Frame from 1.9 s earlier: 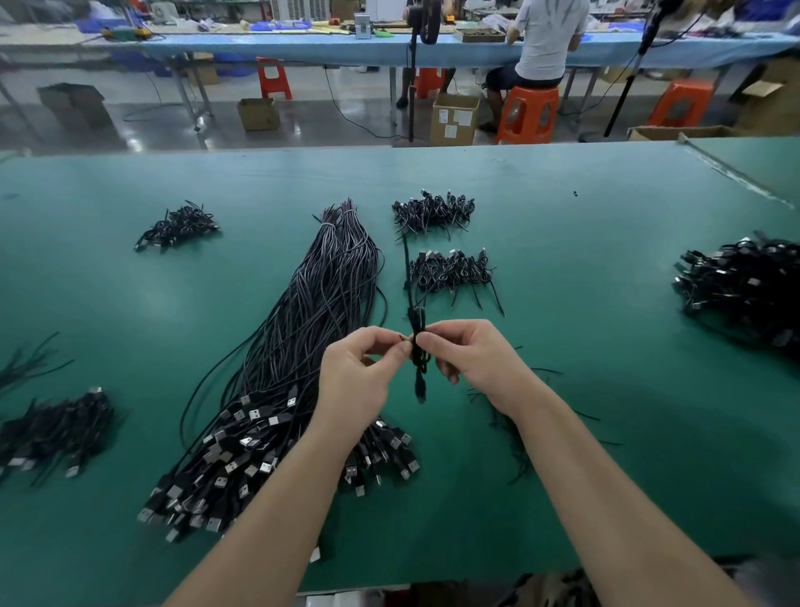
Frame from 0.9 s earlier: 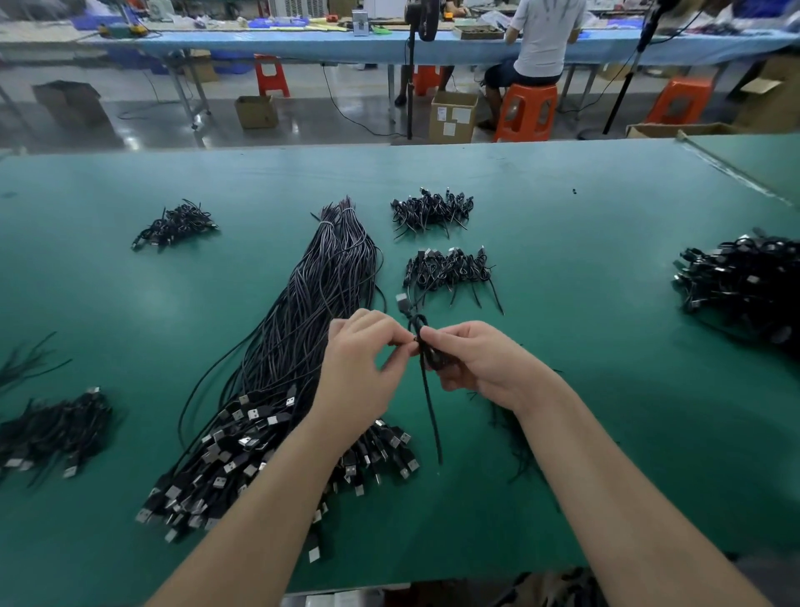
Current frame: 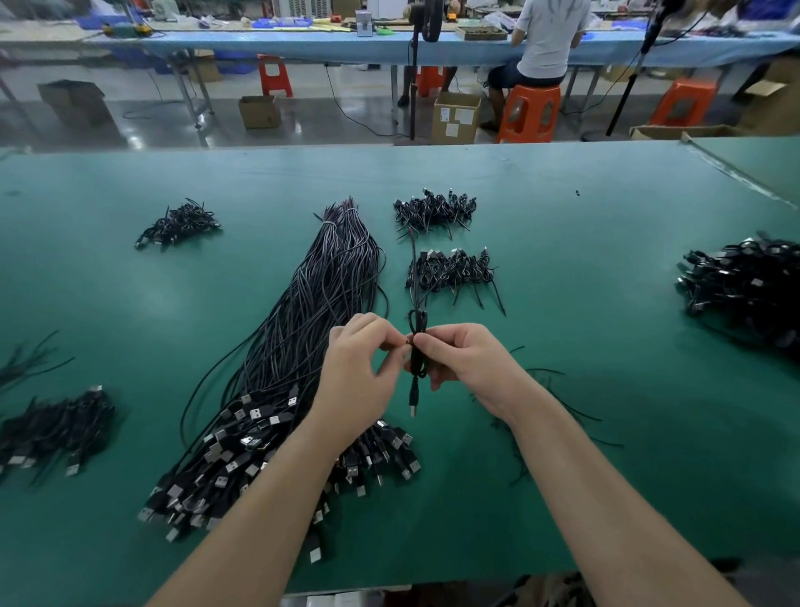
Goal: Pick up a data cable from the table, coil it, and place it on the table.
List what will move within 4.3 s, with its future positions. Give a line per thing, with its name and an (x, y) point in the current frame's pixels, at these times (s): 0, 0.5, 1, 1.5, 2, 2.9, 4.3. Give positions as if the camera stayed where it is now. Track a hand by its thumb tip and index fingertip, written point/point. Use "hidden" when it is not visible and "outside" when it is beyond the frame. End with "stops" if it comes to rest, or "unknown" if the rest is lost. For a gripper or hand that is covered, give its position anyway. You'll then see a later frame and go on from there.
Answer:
black USB data cable: (418, 344) (408, 347) (420, 345) (423, 342) (416, 317) (428, 257) (411, 275)
left hand: (403, 346)/(399, 355) (394, 344)/(395, 351) (405, 349)/(406, 354) (410, 350)/(416, 358) (413, 318)/(413, 331) (426, 259)/(423, 274) (335, 359)/(332, 343)
right hand: (411, 338)/(402, 350) (423, 352)/(410, 309) (415, 345)/(405, 351) (416, 336)/(409, 347) (418, 362)/(429, 351) (431, 370)/(424, 368) (342, 413)/(365, 411)

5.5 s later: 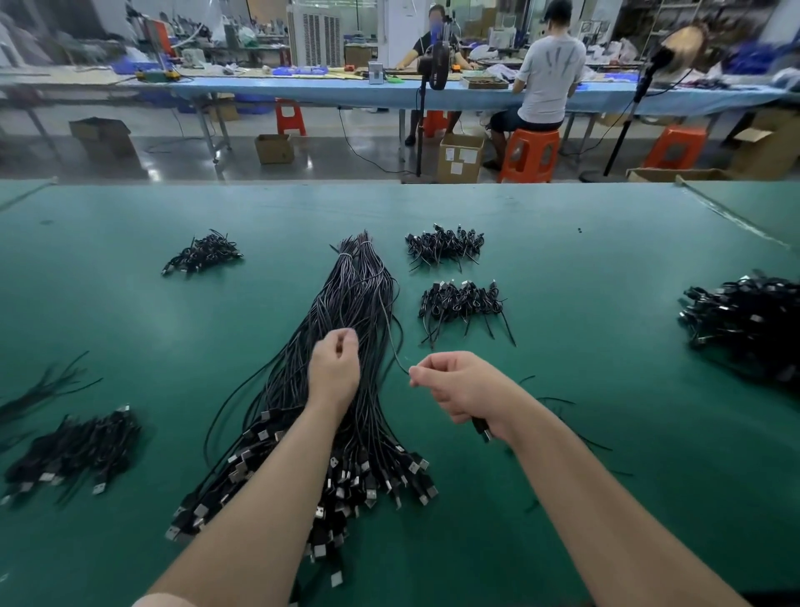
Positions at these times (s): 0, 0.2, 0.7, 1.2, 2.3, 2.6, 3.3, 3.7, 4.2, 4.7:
black USB data cable: (402, 365) (387, 384) (398, 360) (410, 398) (424, 401) (426, 387) (379, 364) (376, 363) (404, 392) (396, 368)
left hand: (349, 333)/(353, 334) (390, 331)/(393, 321) (357, 381)/(364, 387) (396, 338)/(403, 327) (439, 368)/(456, 402) (430, 386)/(447, 403) (356, 322)/(384, 321) (358, 315)/(384, 313) (409, 381)/(427, 394) (392, 342)/(417, 346)
right hand: (409, 370)/(411, 389) (396, 394)/(403, 415) (480, 320)/(467, 336) (474, 337)/(447, 341) (434, 371)/(442, 396) (430, 367)/(431, 392) (394, 388)/(401, 419) (391, 386)/(399, 412) (420, 337)/(448, 364) (401, 344)/(411, 372)

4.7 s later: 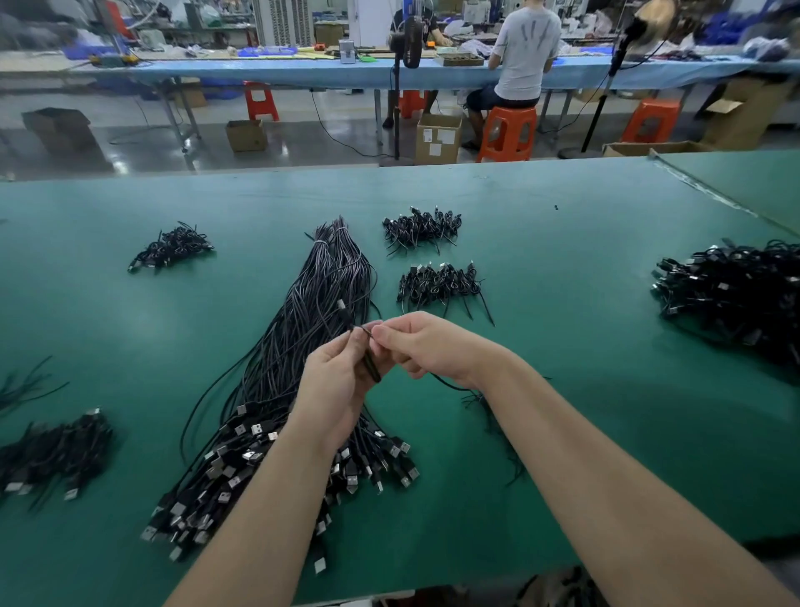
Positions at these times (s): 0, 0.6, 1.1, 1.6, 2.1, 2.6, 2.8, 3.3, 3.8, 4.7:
black USB data cable: (369, 354) (357, 335) (350, 325) (378, 368) (364, 347) (369, 336) (371, 338) (394, 338) (405, 353) (413, 354)
left hand: (364, 329)/(389, 331) (343, 300)/(362, 297) (337, 290)/(351, 281) (388, 361)/(408, 365) (353, 317)/(374, 316) (366, 304)/(379, 298) (373, 309)/(385, 302) (396, 328)/(415, 322) (407, 341)/(425, 350) (391, 352)/(400, 345)
right hand: (372, 329)/(383, 357) (375, 351)/(383, 383) (373, 352)/(382, 382) (404, 311)/(415, 335) (377, 348)/(376, 375) (378, 351)/(370, 354) (380, 360)/(376, 362) (387, 368)/(399, 362) (395, 373)/(395, 363) (406, 358)/(400, 377)

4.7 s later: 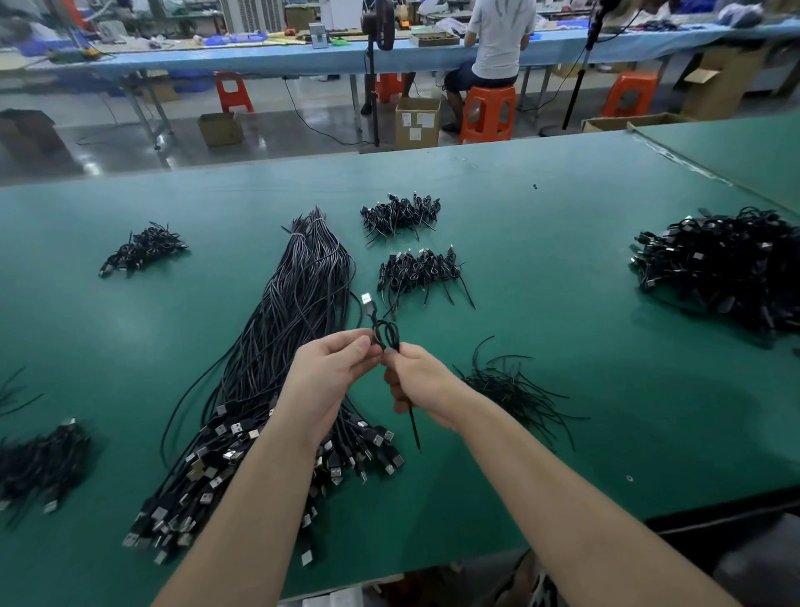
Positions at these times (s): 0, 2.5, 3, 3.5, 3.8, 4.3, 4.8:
black USB data cable: (389, 343) hidden hidden (394, 368) stops
thin black twist tie: hidden hidden hidden (391, 317) (383, 371) (400, 368) (401, 368)
left hand: (367, 342)/(376, 335) (463, 377)/(460, 378) (449, 374)/(456, 382) (369, 331)/(376, 327) (369, 373)/(382, 368) (381, 380)/(399, 373) (389, 372)/(396, 373)

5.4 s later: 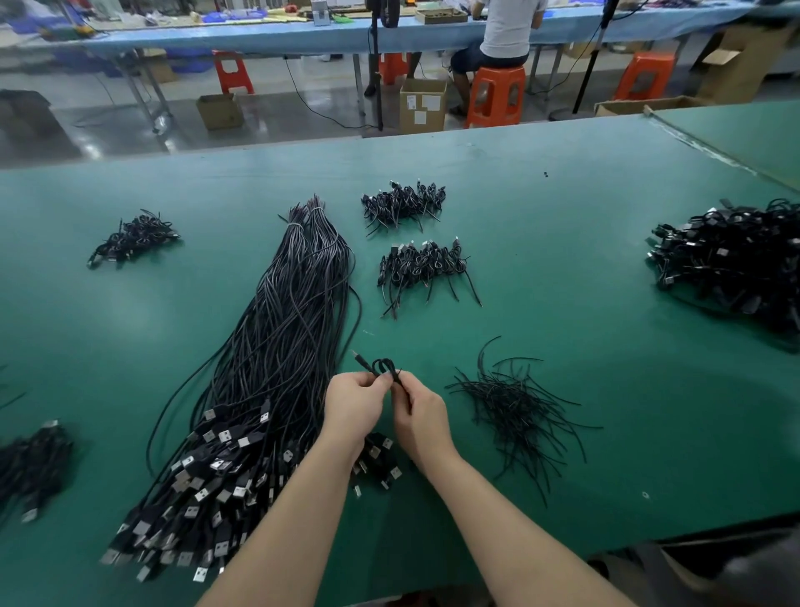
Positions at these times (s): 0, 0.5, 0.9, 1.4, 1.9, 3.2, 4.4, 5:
black USB data cable: (390, 374) (385, 375) (389, 372) (387, 391) (395, 399) (391, 404) (388, 337) (406, 354)
thin black twist tie: (395, 377) (398, 372) (400, 371) (388, 380) (389, 385) (380, 394) (371, 334) (365, 335)
left hand: (386, 373)/(386, 395) (381, 389)/(376, 391) (383, 385)/(381, 389) (378, 386)/(381, 392) (382, 383)/(384, 388) (376, 386)/(378, 391) (361, 337)/(365, 341) (379, 352)/(380, 356)
right hand: (394, 384)/(385, 393) (391, 382)/(386, 401) (391, 379)/(394, 401) (381, 390)/(373, 410) (387, 398)/(381, 400) (384, 402)/(381, 392) (385, 335)/(368, 334) (377, 339)/(390, 361)

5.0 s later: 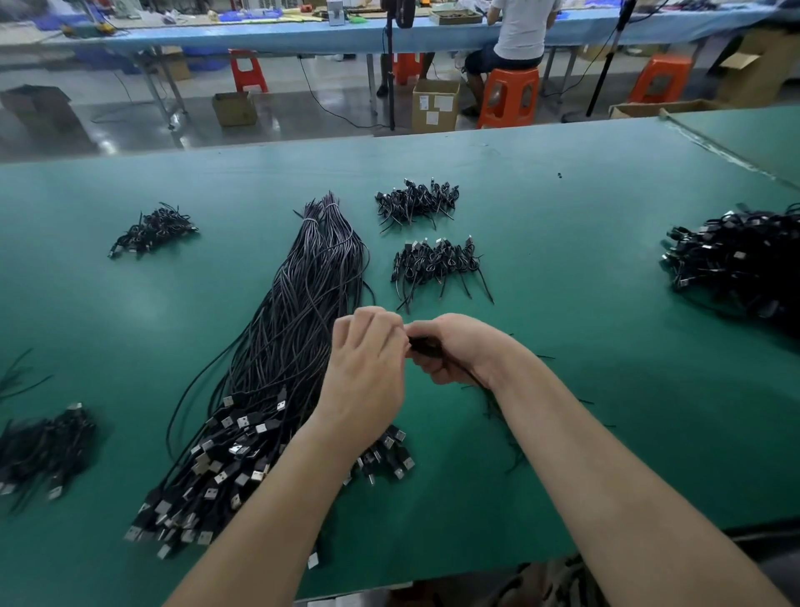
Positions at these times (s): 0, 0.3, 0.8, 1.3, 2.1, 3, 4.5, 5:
black USB data cable: (422, 345) (386, 326) (397, 332) (414, 350) (411, 342) (424, 355) (395, 337) (425, 359)
thin black twist tie: (383, 327) (380, 327) (393, 332) (404, 343) (400, 338) hidden (391, 340) hidden
left hand: (397, 343)/(398, 347) (371, 326)/(373, 335) (390, 333)/(395, 340) (391, 344)/(392, 346) (391, 343)/(389, 350) (398, 353)/(397, 358) (390, 342)/(389, 354) (396, 362)/(399, 357)
right hand: (395, 331)/(407, 352) (400, 339)/(390, 328) (401, 325)/(392, 318) (392, 332)/(401, 336) (395, 330)/(400, 328) (401, 343)/(404, 348) (396, 342)/(390, 337) (400, 345)/(398, 350)

